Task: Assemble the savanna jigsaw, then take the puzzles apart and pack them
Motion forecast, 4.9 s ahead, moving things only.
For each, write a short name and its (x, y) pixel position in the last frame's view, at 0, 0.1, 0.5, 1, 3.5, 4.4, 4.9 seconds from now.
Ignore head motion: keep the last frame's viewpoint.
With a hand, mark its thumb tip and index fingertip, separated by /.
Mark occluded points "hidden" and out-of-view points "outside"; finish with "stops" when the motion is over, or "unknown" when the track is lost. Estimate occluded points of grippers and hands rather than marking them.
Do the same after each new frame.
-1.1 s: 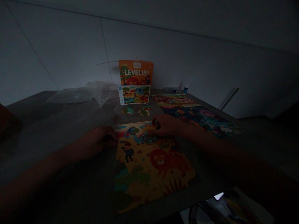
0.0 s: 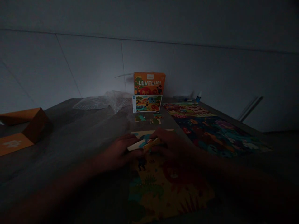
small stack of jigsaw pieces: (144, 144) (144, 147) (141, 144) (143, 143) (102, 128) stops
right hand: (152, 149)/(150, 143) (152, 149)/(147, 143) (152, 149)/(145, 131) (151, 149)/(150, 141) (153, 148)/(148, 146) (156, 129)/(158, 131) (157, 128)/(160, 132)

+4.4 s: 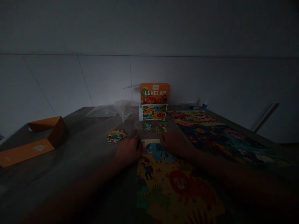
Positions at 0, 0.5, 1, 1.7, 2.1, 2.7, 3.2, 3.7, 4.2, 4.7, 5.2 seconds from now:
blue and yellow jigsaw piece: hidden hidden hidden (117, 130) (146, 146) (147, 150) (141, 146) (145, 150) (155, 138) (155, 146) (154, 148)
left hand: (140, 144)/(139, 146) (132, 139)/(134, 141) (131, 140)/(132, 136) (115, 125)/(112, 124) (145, 146)/(145, 145) (142, 150)/(144, 148) (137, 140)/(135, 139) (142, 143)/(141, 145) (122, 129)/(124, 129) (121, 136)/(113, 134) (119, 134)/(115, 129)
right hand: (162, 137)/(164, 140) (163, 137)/(166, 141) (163, 136)/(166, 140) (163, 137)/(166, 140) (149, 150)/(149, 149) (152, 148)/(157, 152) (153, 148)/(156, 153) (154, 148)/(157, 153) (161, 134)/(164, 140) (160, 139)/(163, 143) (160, 139)/(160, 137)

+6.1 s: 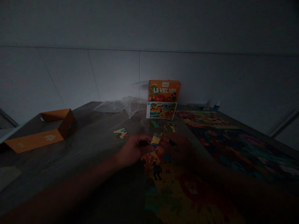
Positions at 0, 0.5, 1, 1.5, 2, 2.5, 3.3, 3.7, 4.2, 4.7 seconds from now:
red and orange jigsaw piece: (151, 157) (149, 154) (149, 148) (156, 144) (162, 146) (164, 145) stops
yellow and grey-blue jigsaw piece: (157, 141) (166, 139) hidden hidden hidden hidden hidden hidden hidden hidden
cream, teal and pink jigsaw piece: (121, 133) (121, 133) (121, 133) (121, 133) (123, 131) (133, 140) (153, 149) (155, 141) (149, 142) (147, 144)
left hand: (156, 149)/(156, 147) (151, 148)/(153, 144) (149, 141)/(148, 135) (147, 134)/(149, 132) (128, 134)/(120, 138) (135, 139)/(132, 136) (155, 147)/(155, 138) (149, 149)/(153, 133) (145, 150)/(150, 135) (136, 150)/(143, 141)
right hand: (163, 142)/(164, 146) (170, 133)/(175, 141) (165, 139)/(165, 138) (163, 142)/(168, 148) (167, 140)/(166, 134) (168, 139)/(166, 135) (157, 159)/(155, 138) (159, 150)/(160, 134) (158, 150)/(156, 135) (160, 148)/(156, 140)

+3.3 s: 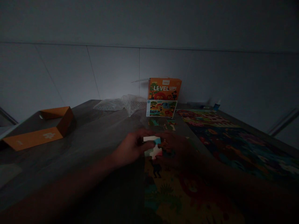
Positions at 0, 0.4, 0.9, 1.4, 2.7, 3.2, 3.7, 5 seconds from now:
cream, teal and pink jigsaw piece: (153, 147) (155, 139) (148, 140) (146, 142) stops
left hand: (155, 145)/(155, 136) (149, 147)/(152, 131) (144, 148)/(150, 133) (136, 148)/(143, 140) (138, 146)/(146, 144) stops
right hand: (157, 157)/(155, 136) (159, 148)/(159, 132) (157, 148)/(155, 133) (159, 147)/(156, 138) (160, 146)/(156, 140) (160, 145)/(156, 143) (160, 145)/(157, 145) (158, 146)/(159, 137)

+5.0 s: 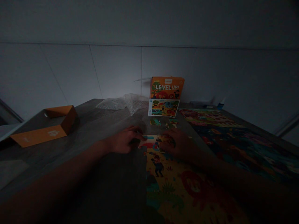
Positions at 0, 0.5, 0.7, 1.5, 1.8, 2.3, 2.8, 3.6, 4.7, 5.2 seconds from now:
blue and yellow jigsaw piece: hidden hidden hidden hidden hidden hidden hidden (162, 141) (155, 137) (141, 124)
red and orange jigsaw piece: (167, 142) (165, 143) (164, 143) (163, 143) (162, 143) (149, 137) (147, 135) (143, 126) hidden hidden
left hand: (139, 145)/(147, 144) (140, 145)/(147, 145) (139, 145)/(148, 144) (139, 145)/(147, 144) (148, 151)/(163, 143) (145, 136)/(150, 136) (143, 134)/(148, 127) (139, 127)/(139, 124) (154, 140)/(152, 138) (140, 127)/(139, 125)
right hand: (160, 145)/(161, 137) (160, 153)/(160, 137) (161, 150)/(160, 136) (161, 149)/(160, 135) (160, 152)/(159, 134) (165, 144)/(161, 131) (164, 144)/(162, 128) (162, 147)/(161, 131) (162, 148)/(158, 132) (164, 148)/(160, 131)

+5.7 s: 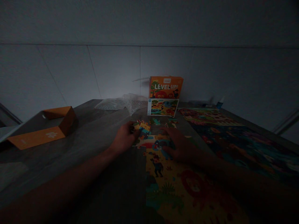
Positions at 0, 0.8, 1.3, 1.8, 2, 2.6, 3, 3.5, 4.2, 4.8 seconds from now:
blue and yellow jigsaw piece: (143, 127) (153, 140) (157, 141) (152, 136) (153, 136) (161, 137) (171, 129) hidden hidden hidden
red and orange jigsaw piece: (143, 133) hidden hidden hidden hidden (152, 146) (151, 142) (152, 142) (147, 136) (157, 137)
left hand: (140, 131)/(140, 127) (149, 148)/(154, 142) (152, 148)/(158, 135) (146, 140)/(151, 134) (146, 140)/(149, 136) (149, 140)/(151, 139) (146, 138)/(150, 139) (152, 141)/(151, 143) (144, 130)/(145, 132) (151, 146)/(154, 129)
right hand: (164, 146)/(160, 130) (164, 149)/(155, 147) (158, 145)/(163, 144) (170, 132)/(171, 132) (168, 135)/(170, 130) (168, 133)/(169, 138) (172, 131)/(172, 131) (160, 143)/(162, 145) (165, 138)/(165, 125) (160, 147)/(161, 130)

